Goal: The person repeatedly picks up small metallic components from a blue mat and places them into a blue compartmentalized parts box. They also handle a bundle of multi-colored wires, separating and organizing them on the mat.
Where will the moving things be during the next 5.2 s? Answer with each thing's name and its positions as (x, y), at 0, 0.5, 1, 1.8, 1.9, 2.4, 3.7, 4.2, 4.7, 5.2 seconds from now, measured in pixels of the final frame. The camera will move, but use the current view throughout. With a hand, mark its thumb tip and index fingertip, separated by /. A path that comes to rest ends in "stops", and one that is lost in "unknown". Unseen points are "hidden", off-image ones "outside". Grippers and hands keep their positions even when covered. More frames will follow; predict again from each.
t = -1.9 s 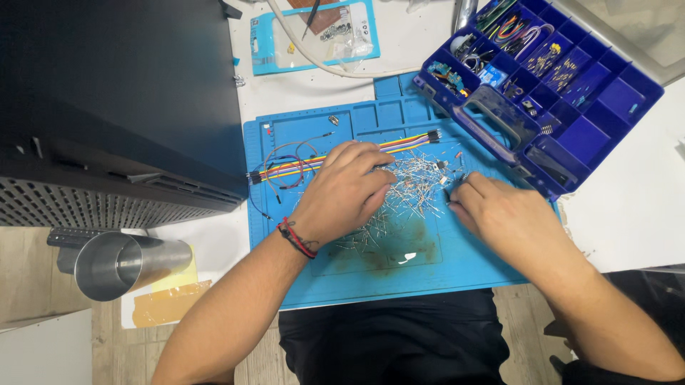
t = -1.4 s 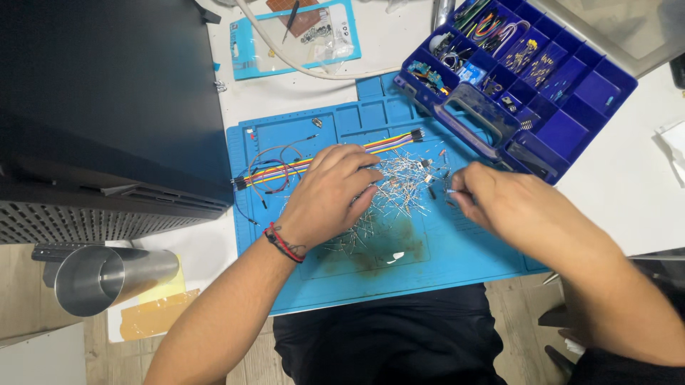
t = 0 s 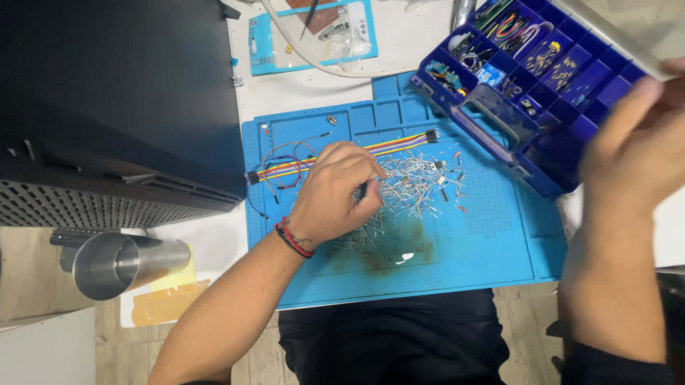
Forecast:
left hand: (372, 181)/(380, 182) (373, 179)/(375, 185) (382, 176)/(384, 170) (384, 176)/(390, 167) (382, 176)/(389, 169) (386, 180)/(391, 172) (396, 188)/(393, 175) (394, 186)/(392, 177) (390, 190)/(386, 174) (362, 178)/(378, 169)
right hand: (643, 87)/(650, 72) (664, 50)/(659, 81) (452, 168)/(462, 149) (393, 168)/(392, 168) (393, 171)/(389, 164) (396, 170)/(392, 171) (653, 56)/(661, 101) (629, 54)/(654, 106) (603, 57)/(625, 106) (628, 57)/(615, 82)

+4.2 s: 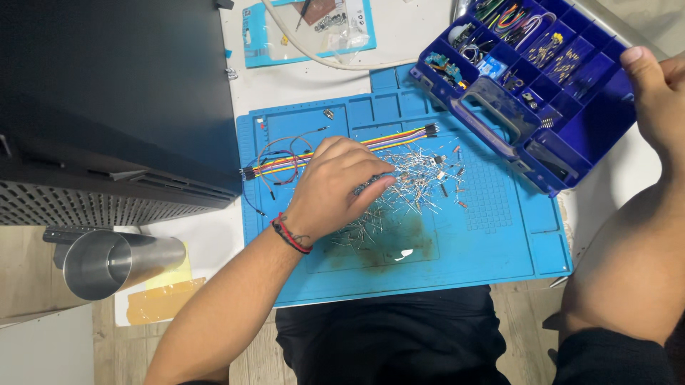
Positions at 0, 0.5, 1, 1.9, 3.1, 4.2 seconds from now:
left hand: (393, 182)/(391, 173) (389, 186)/(385, 169) (360, 174)/(377, 165) (350, 185)/(366, 166) (359, 181)/(360, 181) (375, 176)/(367, 178)
right hand: (631, 48)/(655, 101) (605, 51)/(626, 101) (629, 52)/(616, 77) (558, 75)/(566, 88) (643, 61)/(630, 85) (384, 180)/(387, 178)

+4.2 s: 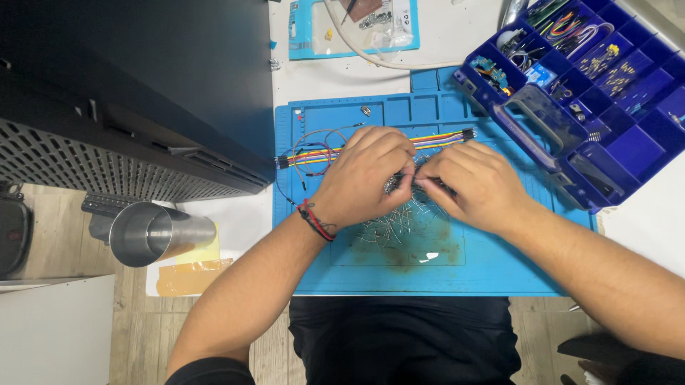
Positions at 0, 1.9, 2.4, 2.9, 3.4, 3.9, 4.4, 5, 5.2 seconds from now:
left hand: (410, 173)/(403, 174) (396, 158)/(417, 143) (403, 184)/(420, 168) (407, 178)/(404, 177) (417, 168)/(421, 165) (424, 174)/(431, 164) (426, 176)/(433, 174) stops

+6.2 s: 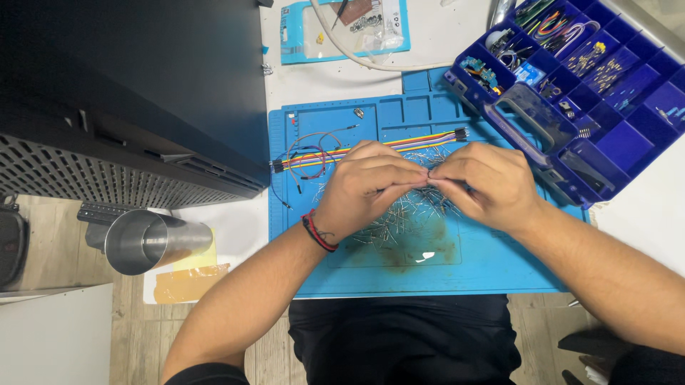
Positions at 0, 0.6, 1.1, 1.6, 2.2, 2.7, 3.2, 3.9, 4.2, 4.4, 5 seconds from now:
pile of wire-lead components: (411, 206) (411, 206) (411, 206) (411, 206) (411, 206) (411, 206) (411, 206) (411, 206) (411, 206) (411, 206) (389, 195)
left hand: (420, 180)/(426, 180) (422, 180)/(427, 178) (418, 178)/(423, 175) (420, 179)/(424, 175) (419, 180)/(427, 180) (417, 176)/(423, 172) (418, 177)/(413, 160) (411, 165)/(413, 161) (401, 165)/(374, 181) (384, 155)/(350, 179) (362, 129)/(338, 173)
right hand: (432, 174)/(431, 177) (433, 171)/(434, 172) (434, 175)/(434, 173) (430, 175)/(432, 176) (433, 173)/(435, 175) (436, 168)/(432, 172) (518, 149)/(480, 148) (670, 43)/(681, 7) unknown

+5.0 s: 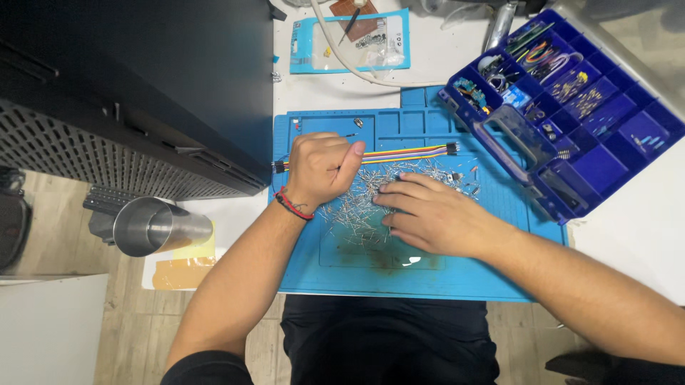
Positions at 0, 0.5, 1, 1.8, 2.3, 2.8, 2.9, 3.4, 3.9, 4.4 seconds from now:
small resistor with wire leads: hidden hidden hidden (398, 188) (405, 162) (406, 168) (404, 169) (407, 174) (411, 173) (412, 178)
pile of wire-lead components: (380, 198) (365, 205) (373, 197) (389, 195) stops
left hand: (359, 137)/(334, 176) (346, 136)/(329, 172) (331, 139)/(348, 153) (395, 188)/(386, 185) (403, 170)/(408, 159) (397, 166)/(402, 163) (397, 168)/(401, 166) (401, 172)/(403, 171) (403, 174)/(405, 167) (405, 176)/(408, 175)
right hand: (386, 236)/(382, 221) (395, 225)/(385, 193) (404, 221)/(392, 191) (402, 194)/(404, 187) (410, 167)/(411, 166) (409, 172)/(409, 170) (407, 172)/(408, 170) (409, 172)/(412, 171) (416, 169)/(420, 169) (418, 176)/(419, 175)

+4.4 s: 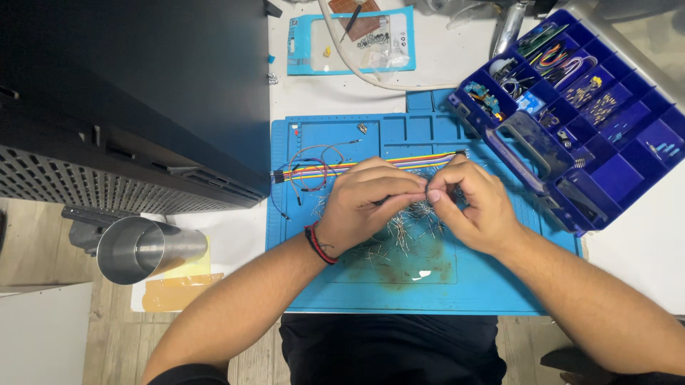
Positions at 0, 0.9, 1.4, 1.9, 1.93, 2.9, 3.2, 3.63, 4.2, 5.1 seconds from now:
left hand: (421, 192)/(425, 193) (421, 195)/(425, 193) (416, 194)/(421, 194) (417, 196)/(426, 194) (417, 196)/(426, 195) (413, 184)/(416, 186) (409, 184)/(415, 186) (413, 190)/(417, 188) (405, 180)/(406, 180) (388, 169)/(402, 157)
right hand: (431, 190)/(433, 188) (429, 192)/(432, 192) (430, 192)/(435, 191) (429, 193)/(435, 193) (429, 194)/(434, 193) (429, 188)/(433, 185) (433, 187)/(431, 188) (438, 187)/(436, 185) (614, 124)/(602, 128) (535, 126)/(579, 79)

